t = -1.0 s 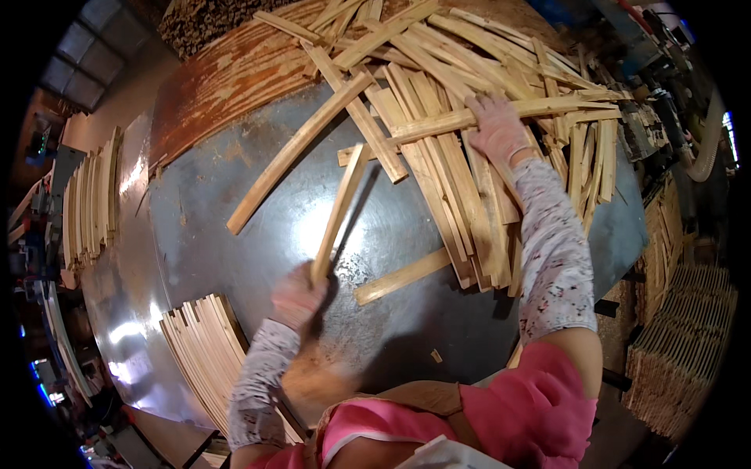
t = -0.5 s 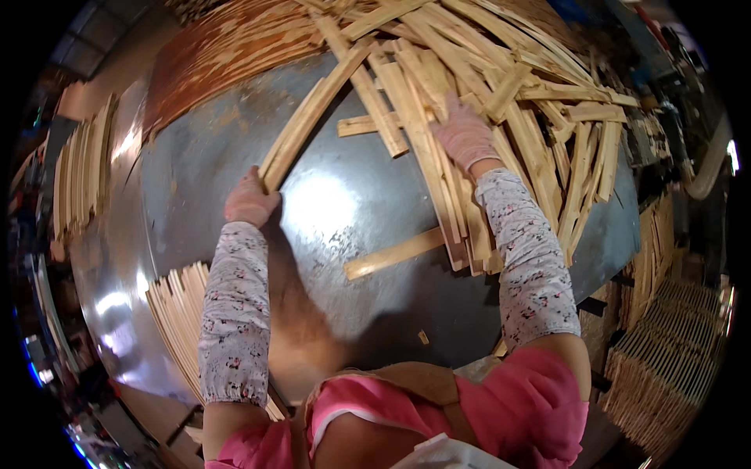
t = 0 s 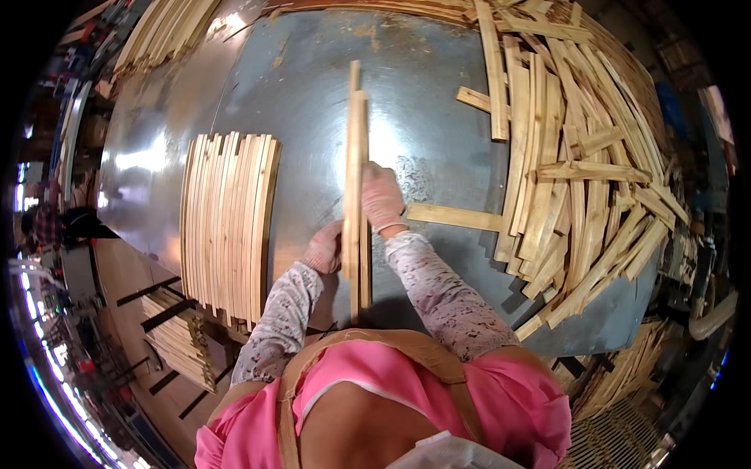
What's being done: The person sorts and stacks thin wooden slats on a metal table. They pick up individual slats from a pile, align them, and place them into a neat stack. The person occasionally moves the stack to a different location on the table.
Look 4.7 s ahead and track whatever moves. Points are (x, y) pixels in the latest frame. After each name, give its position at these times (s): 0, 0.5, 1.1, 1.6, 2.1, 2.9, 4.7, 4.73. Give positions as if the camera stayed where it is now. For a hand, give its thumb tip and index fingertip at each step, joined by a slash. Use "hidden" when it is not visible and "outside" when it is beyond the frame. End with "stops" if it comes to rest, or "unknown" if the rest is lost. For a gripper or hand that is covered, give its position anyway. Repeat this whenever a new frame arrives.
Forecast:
pale wooden slat: (364, 199) (273, 208) (273, 208) (273, 208) (273, 208) hidden hidden hidden
long curved wooden slat: (352, 188) (274, 190) stops
knotty wooden slat: (593, 172) (593, 172) (593, 172) (563, 218) (559, 53) (470, 235) (298, 208) (298, 208)
thin wooden slat: hidden hidden (418, 151) (290, 203) stops
curved wooden slat: hidden hidden hidden hidden hidden (581, 229) (304, 228) (304, 228)
left hand: (338, 221)/(350, 221) (285, 275)/(264, 247) (332, 256)/(323, 234) (285, 274)/(267, 248) (288, 275)/(269, 248) (474, 244)/(467, 253) (321, 279)/(308, 260) (338, 275)/(326, 253)
right hand: (356, 170)/(358, 173) (326, 166)/(333, 149) (414, 238)/(415, 227) (492, 270)/(519, 258) (554, 115)/(583, 111) (553, 261)/(572, 248) (512, 184)/(529, 173) (512, 191)/(527, 180)

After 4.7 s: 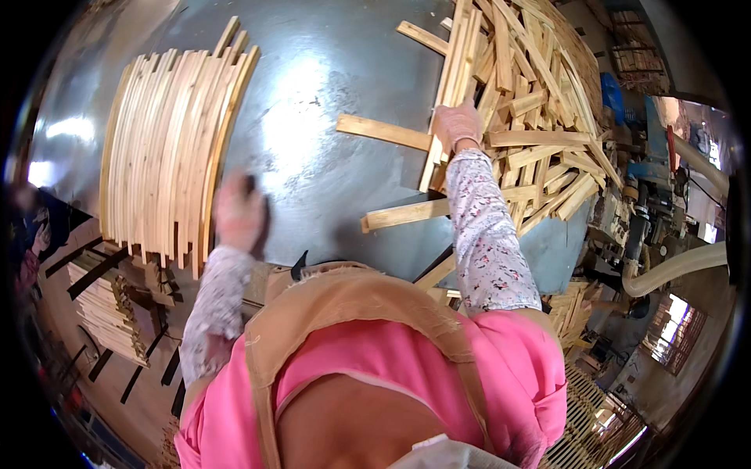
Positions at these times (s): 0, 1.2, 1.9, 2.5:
flat wooden slat: (446, 94) (260, 163) (297, 49) (231, 141)
small bunch of wooden slats: (461, 87) (310, 147) (327, 166) (331, 142)
left hand: (259, 191)/(247, 169) (252, 209)/(271, 207) (303, 62)/(267, 58) (225, 192)/(223, 174)
right hand: (438, 117)/(453, 109) (293, 192)/(300, 179) (321, 187)/(318, 190) (326, 181)/(327, 183)

